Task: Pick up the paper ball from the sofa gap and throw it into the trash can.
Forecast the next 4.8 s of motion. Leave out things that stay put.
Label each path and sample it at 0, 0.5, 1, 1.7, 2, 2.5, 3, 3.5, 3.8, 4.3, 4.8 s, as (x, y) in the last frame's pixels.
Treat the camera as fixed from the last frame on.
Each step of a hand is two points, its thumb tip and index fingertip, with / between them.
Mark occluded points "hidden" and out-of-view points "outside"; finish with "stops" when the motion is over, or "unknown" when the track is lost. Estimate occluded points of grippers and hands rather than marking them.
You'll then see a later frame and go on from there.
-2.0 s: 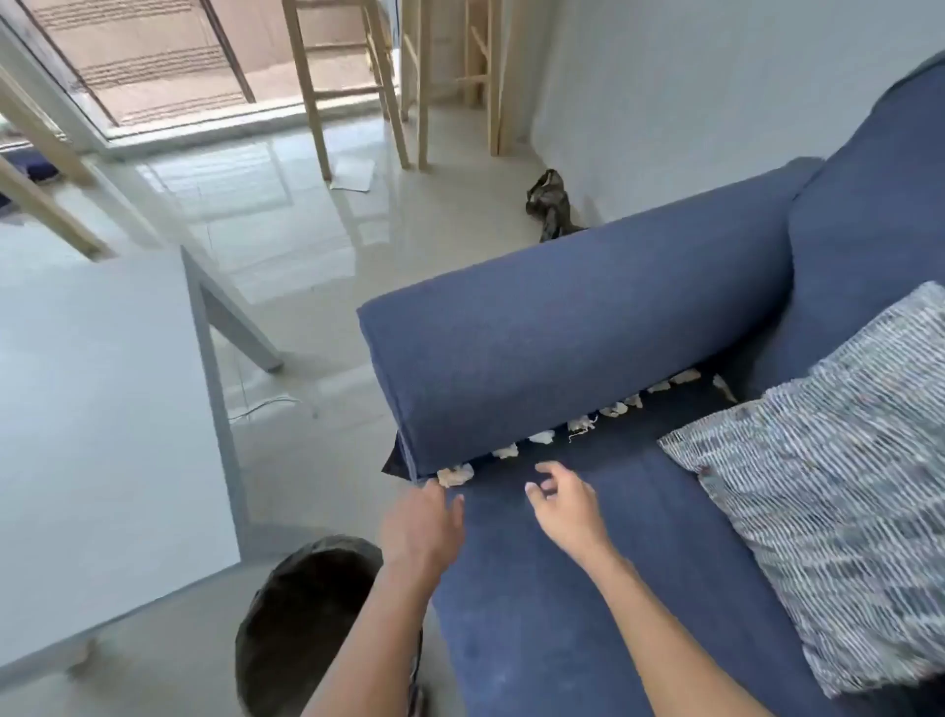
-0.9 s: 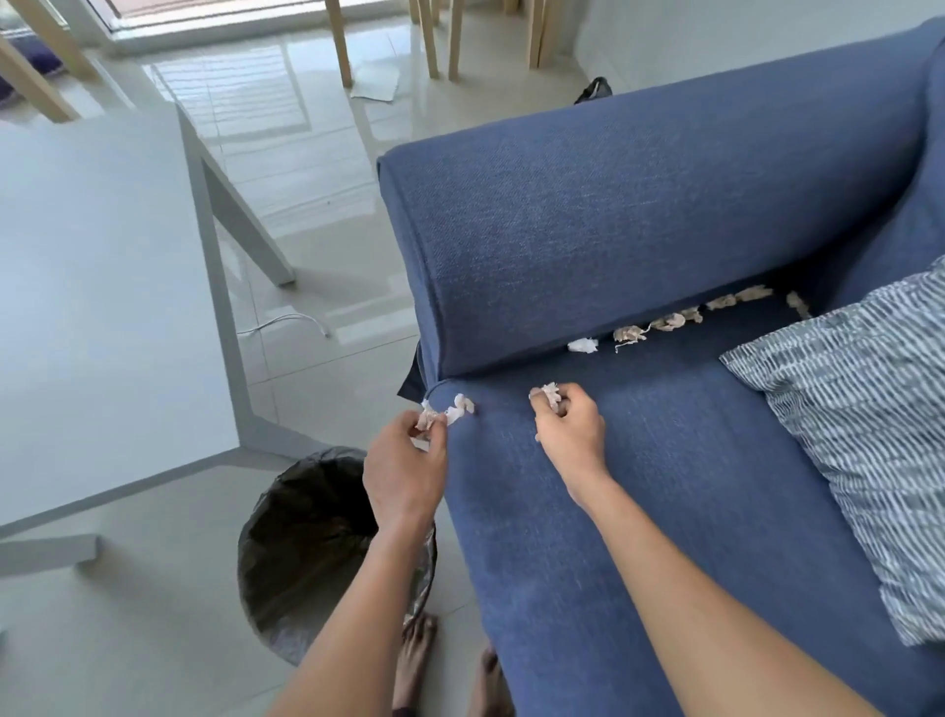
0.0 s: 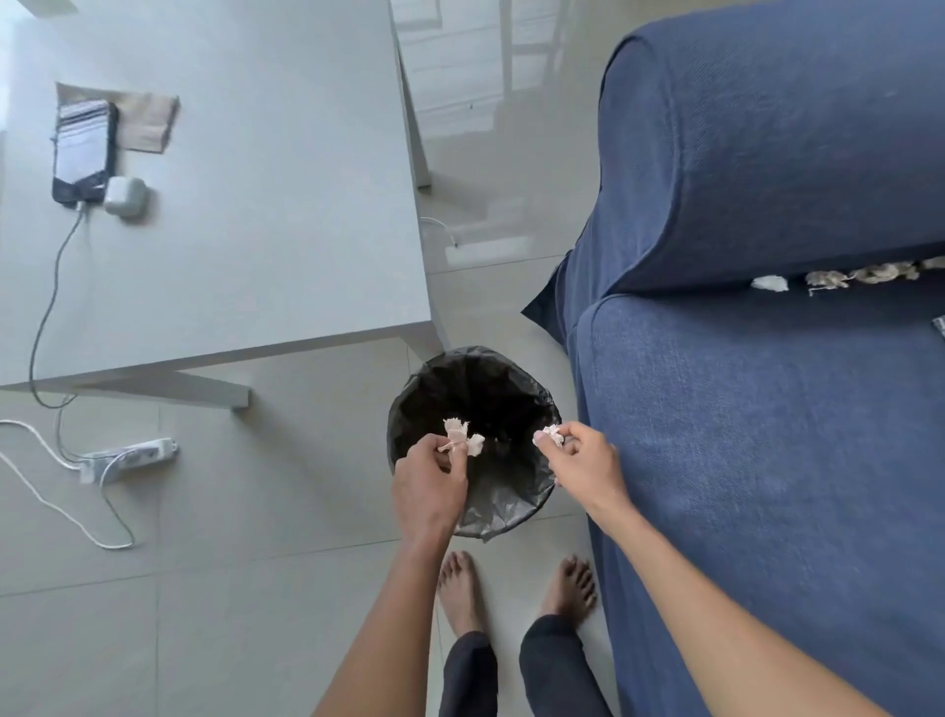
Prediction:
small crumpled beige paper ball: (551, 435) (533, 453) (490, 452) (488, 445) stops
small white paper ball: (769, 282) (769, 282) (769, 282) (769, 282) (769, 282) (769, 282) (751, 284) (697, 311) (562, 360) (446, 476) (448, 445)
frayed paper ball with a strand: (825, 279) (825, 279) (825, 279) (825, 279) (825, 279) (826, 279) (853, 287) (826, 318) (709, 347) (531, 439) (512, 468)
left hand: (457, 439)/(454, 445) (434, 457)/(432, 461) (414, 466)/(414, 471) (575, 369)/(574, 374) (722, 309)/(705, 304) (786, 286)/(736, 286) (788, 272)/(760, 280) (739, 298)/(724, 306) (589, 357)/(576, 356) (442, 471)/(437, 473) (437, 457)/(423, 443)
right hand: (536, 432)/(547, 448) (513, 457)/(523, 464) (490, 457)/(512, 447) (760, 363)/(751, 364) (847, 307)/(853, 310) (828, 276)/(831, 280) (864, 287)/(863, 295) (831, 317)/(840, 338) (719, 350)/(730, 367) (535, 434)/(538, 442) (520, 464)/(522, 468)

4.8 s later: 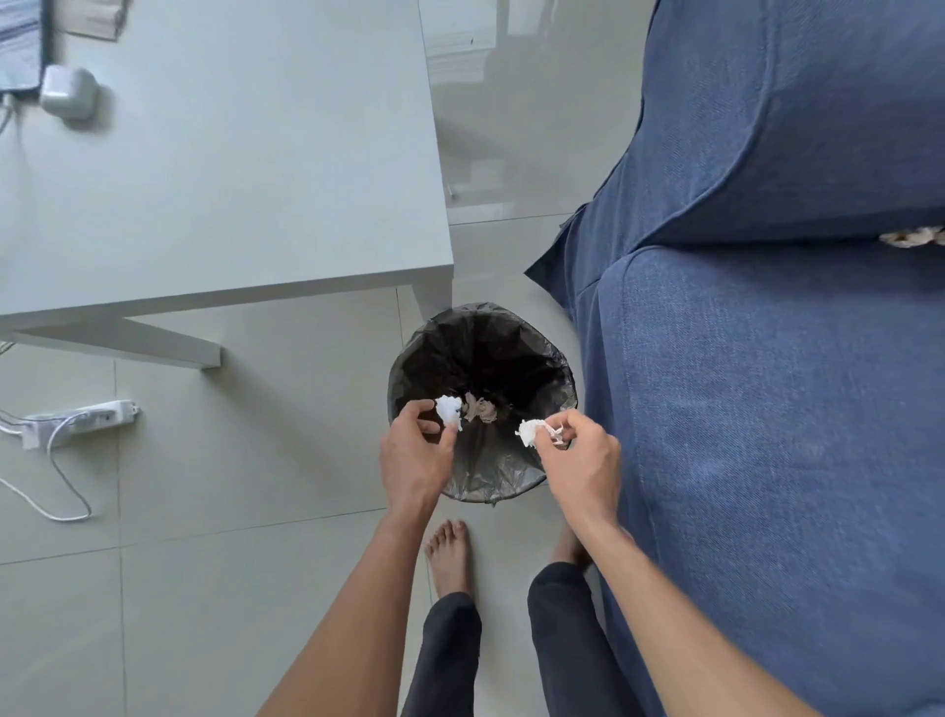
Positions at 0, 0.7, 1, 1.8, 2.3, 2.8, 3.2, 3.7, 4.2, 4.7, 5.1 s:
frayed paper ball with a strand: (534, 432) (526, 417) (494, 402) hidden hidden hidden hidden hidden hidden hidden hidden
round beige paper ball: (908, 237) (908, 237) (908, 237) (908, 237) (908, 237) (908, 237) (910, 235) (916, 247) (695, 296) (450, 396) (441, 416)
ragged beige paper ball: (939, 233) (939, 233) (939, 233) (939, 233) (939, 233) (939, 233) outside outside (849, 304) (570, 390) (507, 376)
left hand: (452, 420)/(435, 405) (431, 446)/(423, 426) (446, 460)/(436, 438) (797, 275)/(781, 266) (911, 259)/(872, 250) (907, 246)/(867, 243) (925, 234)/(856, 244) (916, 244)/(899, 256) (700, 285)/(680, 293) (453, 388)/(450, 388) (445, 410)/(440, 409)
right hand: (544, 428)/(546, 432) (529, 428)/(533, 415) (534, 441)/(531, 431) (914, 298)/(908, 289) outside (938, 246)/(928, 249) outside outside (826, 301)/(822, 307) (562, 390)/(559, 386) (530, 425)/(533, 412)

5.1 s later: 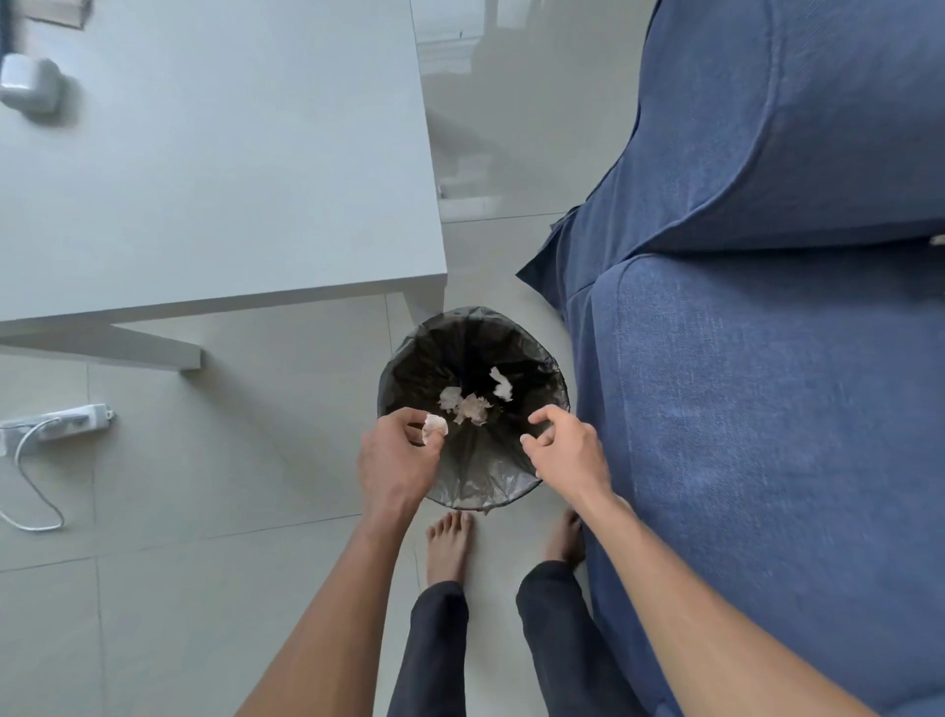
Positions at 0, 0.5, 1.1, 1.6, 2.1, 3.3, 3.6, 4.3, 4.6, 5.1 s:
round beige paper ball: (434, 427) (478, 417) hidden hidden hidden hidden hidden hidden hidden hidden
small tan paper ball: (938, 239) (938, 239) (938, 239) (938, 239) (938, 239) (942, 240) (935, 241) (856, 272) (705, 312) (459, 421)
large ragged beige paper ball: outside outside outside outside outside outside outside outside (803, 289) (564, 373)
left hand: (438, 421)/(433, 420) (472, 432)/(462, 420) (502, 411)/(499, 403) (787, 294)/(758, 289) (924, 276)/(910, 274) outside/(918, 246) outside/(913, 245) (869, 276)/(853, 289) (721, 310)/(700, 327) (464, 425)/(450, 442)
right hand: (524, 434)/(527, 420) (543, 438)/(539, 432) (608, 402)/(600, 385) (889, 306)/(879, 295) outside outside outside outside (808, 302)/(804, 300) (574, 383)/(577, 382)

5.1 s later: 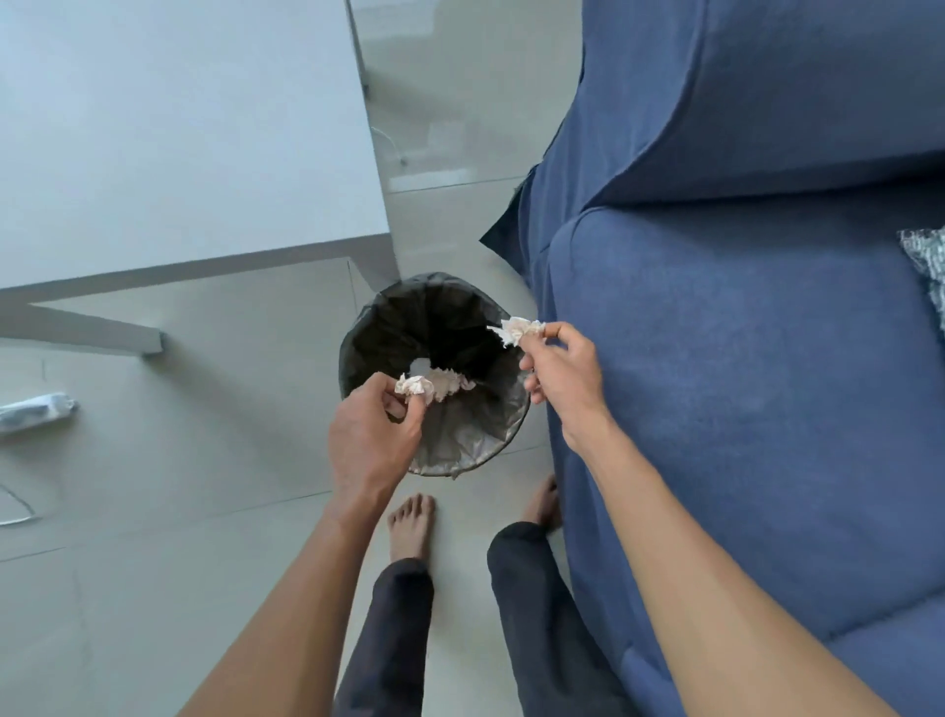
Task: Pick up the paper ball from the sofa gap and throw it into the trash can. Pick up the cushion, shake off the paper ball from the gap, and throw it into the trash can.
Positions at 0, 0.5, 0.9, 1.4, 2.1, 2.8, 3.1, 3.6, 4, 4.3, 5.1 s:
small tan paper ball: (413, 386) (450, 404) hidden hidden hidden hidden hidden hidden hidden hidden hidden
large ragged beige paper ball: (517, 331) (505, 385) (496, 399) hidden hidden hidden hidden hidden hidden hidden hidden
blue and white striped cushion: (927, 263) (927, 263) (927, 263) (927, 263) (927, 263) (927, 263) (927, 263) outside outside (904, 409) (901, 403)
left hand: (417, 388)/(404, 406) (444, 406)/(431, 413) (421, 407)/(417, 413) (407, 424)/(410, 437) (704, 263)/(680, 273) (894, 216)/(882, 227) outside outside outside outside outside/(884, 316)
right hand: (526, 341)/(530, 339) (512, 394)/(514, 393) (506, 406)/(508, 402) (496, 407)/(499, 399) (864, 285)/(861, 285) outside outside outside outside outside outside

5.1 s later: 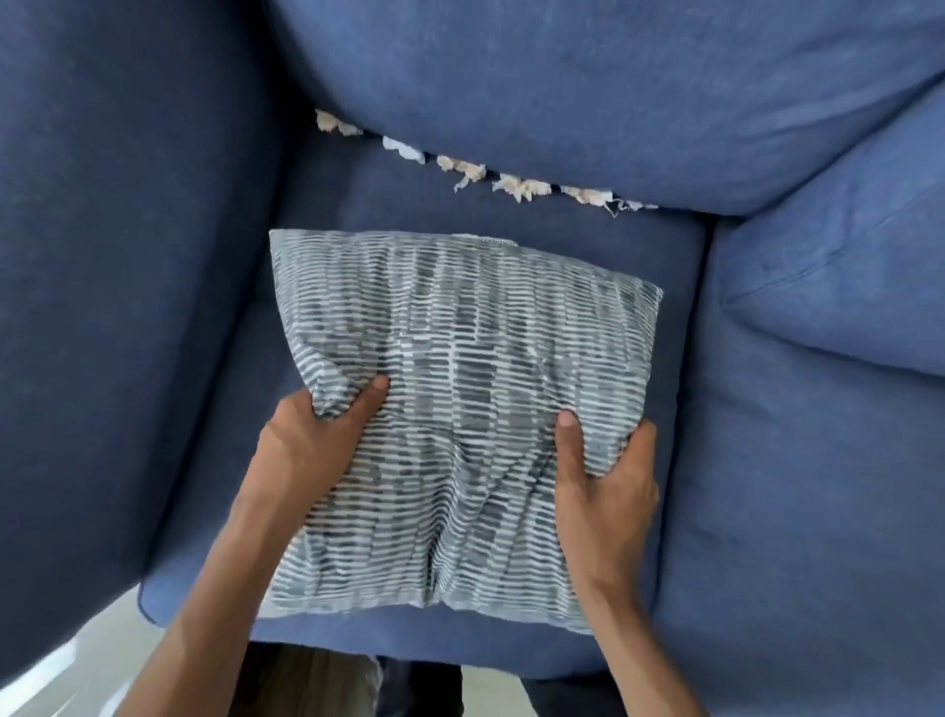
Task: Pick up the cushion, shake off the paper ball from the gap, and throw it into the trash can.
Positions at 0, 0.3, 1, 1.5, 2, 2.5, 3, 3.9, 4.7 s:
blue and white striped cushion: (458, 421) (459, 464) (467, 445) stops
long crumpled beige paper ball: (588, 195) (588, 195) (588, 195) (588, 195) (596, 193) (588, 201) (584, 211) (201, 288) outside
thin white paper scrap: (633, 205) (633, 205) (633, 205) (633, 205) (648, 214) (663, 222) (660, 238) (468, 235) outside
left hand: (381, 375)/(365, 391) (383, 418)/(363, 432) (339, 303)/(298, 301) (609, 211)/(571, 204) (592, 188)/(584, 204) (580, 206)/(576, 205) (564, 211)/(565, 227) (162, 275)/(237, 282) outside
right hand: (569, 411)/(596, 419) (577, 472)/(604, 474) (648, 390)/(679, 387) (646, 213)/(663, 219) (640, 200)/(651, 205) (653, 224)/(653, 232) (651, 237)/(655, 245) (443, 212)/(458, 230) outside

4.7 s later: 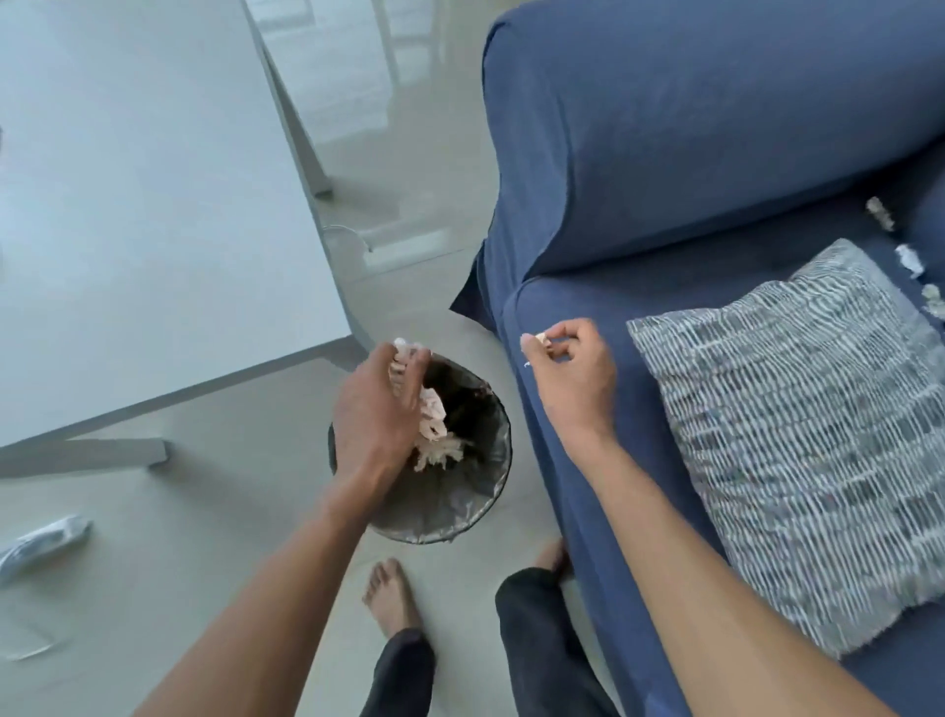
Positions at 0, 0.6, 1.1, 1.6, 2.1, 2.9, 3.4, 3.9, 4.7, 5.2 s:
bluish white paper ball: (910, 260) (910, 260) (910, 260) (910, 260) (910, 260) (910, 260) (910, 260) (912, 260) (934, 243) (809, 231)
long crumpled beige paper ball: (421, 399) (365, 472) (373, 466) hidden hidden hidden hidden hidden hidden hidden
thin white paper scrap: (540, 343) (396, 446) hidden hidden hidden hidden hidden hidden hidden hidden
left hand: (422, 343)/(410, 364) (356, 451)/(353, 454) (376, 462)/(368, 458) (385, 460)/(385, 462) (621, 310)/(601, 288) outside (927, 275)/(895, 256) (943, 266)/(905, 263) outside/(926, 246) (817, 232)/(787, 251)
right hand: (527, 336)/(546, 340) (443, 445)/(439, 451) (449, 457)/(440, 460) (489, 440)/(478, 439) (793, 276)/(783, 264) outside outside/(943, 366) outside outside outside/(944, 297)

